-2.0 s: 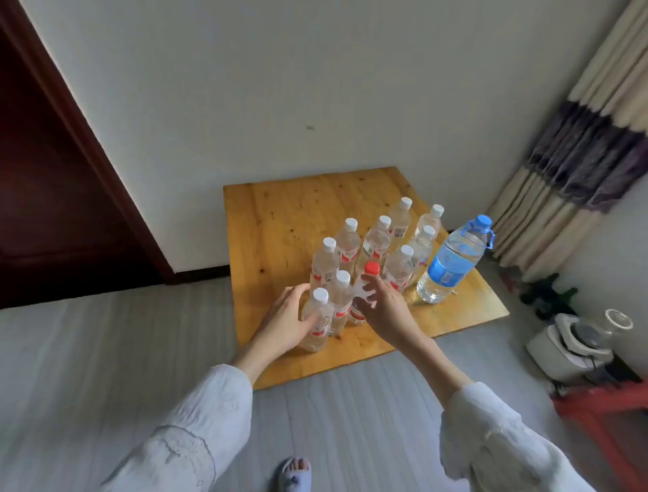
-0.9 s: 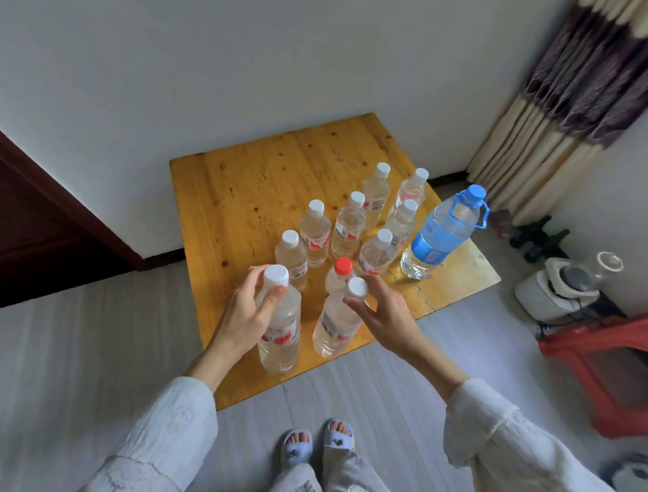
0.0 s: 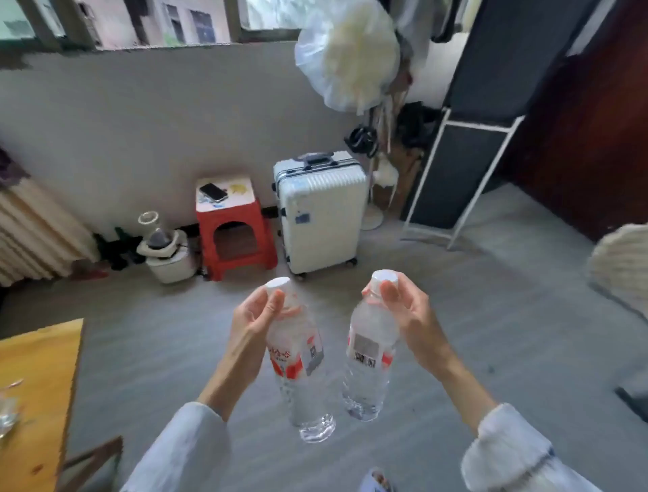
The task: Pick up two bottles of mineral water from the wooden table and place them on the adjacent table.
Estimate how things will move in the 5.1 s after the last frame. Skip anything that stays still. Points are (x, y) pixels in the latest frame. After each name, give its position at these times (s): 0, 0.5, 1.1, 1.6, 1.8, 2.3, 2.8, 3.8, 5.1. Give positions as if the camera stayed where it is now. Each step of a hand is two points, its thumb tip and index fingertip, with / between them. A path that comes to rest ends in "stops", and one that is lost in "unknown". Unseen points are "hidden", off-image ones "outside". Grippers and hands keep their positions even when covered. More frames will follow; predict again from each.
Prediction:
white-capped water bottle with red label: (298, 363) (555, 268) outside outside outside outside outside outside outside
white-capped water bottle with red label: (371, 347) (634, 270) outside outside outside outside outside outside outside
left hand: (286, 293)/(296, 290) (556, 219)/(551, 228) outside outside outside outside outside outside outside
right hand: (386, 282)/(366, 283) (639, 233)/(625, 233) outside outside outside outside outside outside outside

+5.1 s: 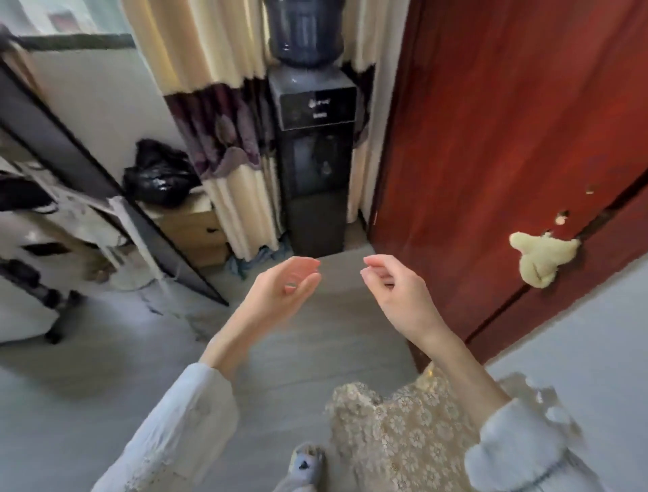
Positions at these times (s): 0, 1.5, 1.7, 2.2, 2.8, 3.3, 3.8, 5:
right hand: (362, 270)/(359, 262) outside outside unknown

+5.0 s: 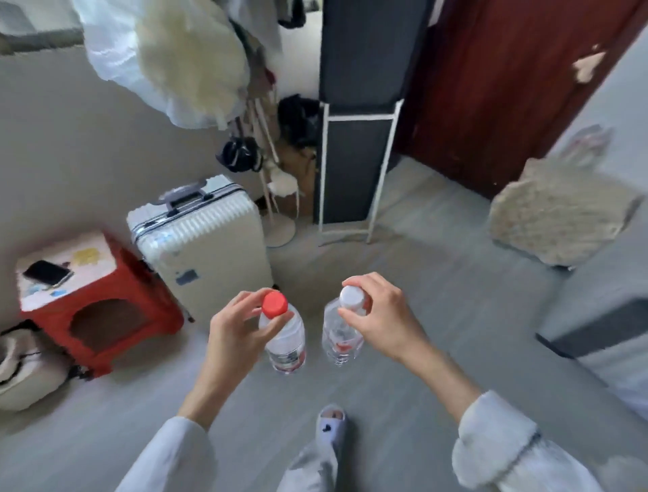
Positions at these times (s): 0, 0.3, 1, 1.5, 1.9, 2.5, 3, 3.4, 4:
red-capped water bottle: (283, 334) (407, 248) (537, 158) (573, 112) (599, 102) (620, 131) (618, 140) (618, 139) (630, 121)
white-capped water bottle with red label: (343, 328) (451, 254) (578, 171) (602, 135) (627, 118) (642, 139) (626, 147) (626, 145) (642, 124)
left hand: (289, 320)/(287, 301) (420, 235)/(424, 221) (550, 148)/(552, 141) (583, 105)/(587, 95) (608, 97)/(612, 90) (626, 129)/(623, 126) (620, 138)/(619, 137) (618, 137)/(617, 136) (627, 115)/(624, 114)
right hand: (341, 310)/(342, 288) (457, 233)/(463, 218) (587, 153)/(598, 143) (614, 120)/(620, 113) (639, 105)/(646, 102) (644, 133)/outside (628, 142)/(631, 142) (627, 141)/(632, 139) (634, 121)/(635, 123)

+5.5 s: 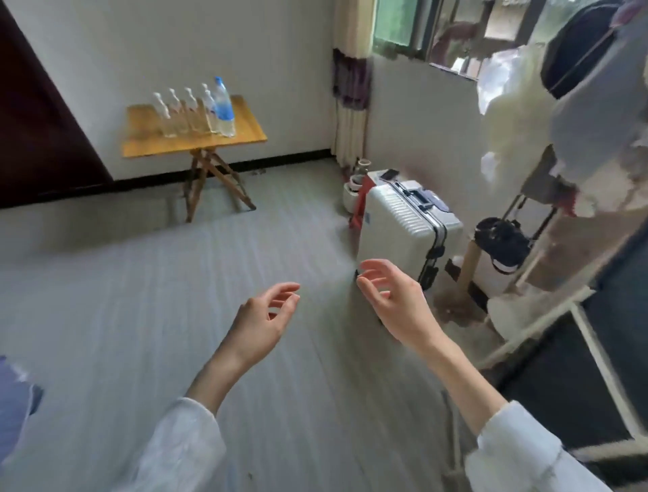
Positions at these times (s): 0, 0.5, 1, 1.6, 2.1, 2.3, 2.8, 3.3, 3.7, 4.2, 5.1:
white-capped water bottle with red label: (164, 116) (164, 116) (164, 116) (164, 116) (164, 116) (164, 116) (165, 114) (158, 109) (161, 98) (200, 109) (242, 237)
white-capped water bottle with red label: (179, 112) (179, 112) (179, 112) (179, 112) (179, 112) (179, 112) (176, 111) (177, 115) (185, 111) (216, 124) (202, 278)
left hand: (297, 292)/(302, 283) (209, 185)/(213, 180) (194, 122)/(196, 115) (172, 83)/(173, 80) (151, 82)/(150, 82) (153, 87)/(148, 85) (163, 101)/(159, 99) (155, 94)/(151, 92) (158, 85)/(159, 81) (192, 95)/(197, 89) (226, 211)/(239, 210)
right hand: (358, 278)/(358, 266) (249, 170)/(248, 165) (222, 114)/(223, 111) (193, 76)/(193, 75) (172, 80)/(172, 79) (169, 80)/(171, 78) (170, 93)/(170, 90) (170, 97)/(172, 95) (176, 91)/(182, 87) (203, 99)/(211, 95) (192, 232)/(192, 234)

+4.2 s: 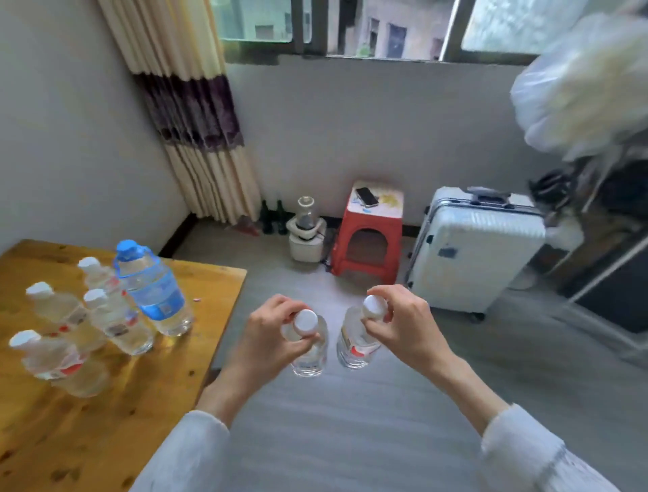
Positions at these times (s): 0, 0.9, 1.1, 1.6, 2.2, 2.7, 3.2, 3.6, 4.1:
white-capped water bottle with red label: (308, 343) outside outside outside outside outside outside outside outside
white-capped water bottle with red label: (359, 333) outside outside outside outside outside outside outside outside
left hand: (315, 338)/(308, 314) outside outside outside outside outside outside outside outside
right hand: (370, 320)/(368, 294) outside outside outside outside outside outside outside outside

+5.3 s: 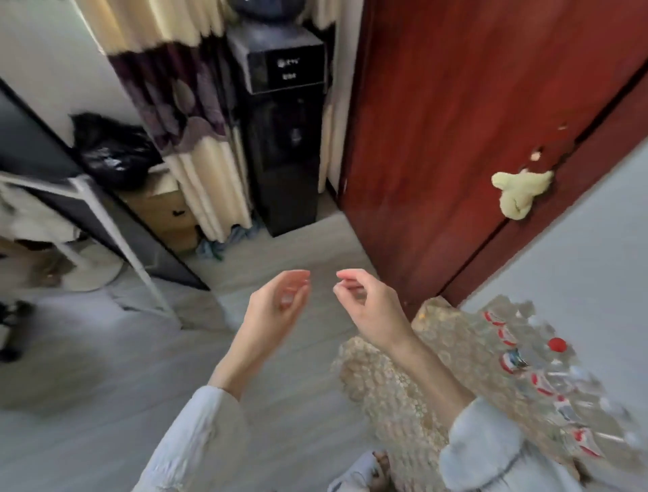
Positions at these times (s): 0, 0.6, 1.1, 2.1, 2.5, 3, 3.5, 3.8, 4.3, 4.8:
left hand: (307, 286)/(311, 274) outside outside unknown
right hand: (335, 286)/(336, 274) outside outside unknown

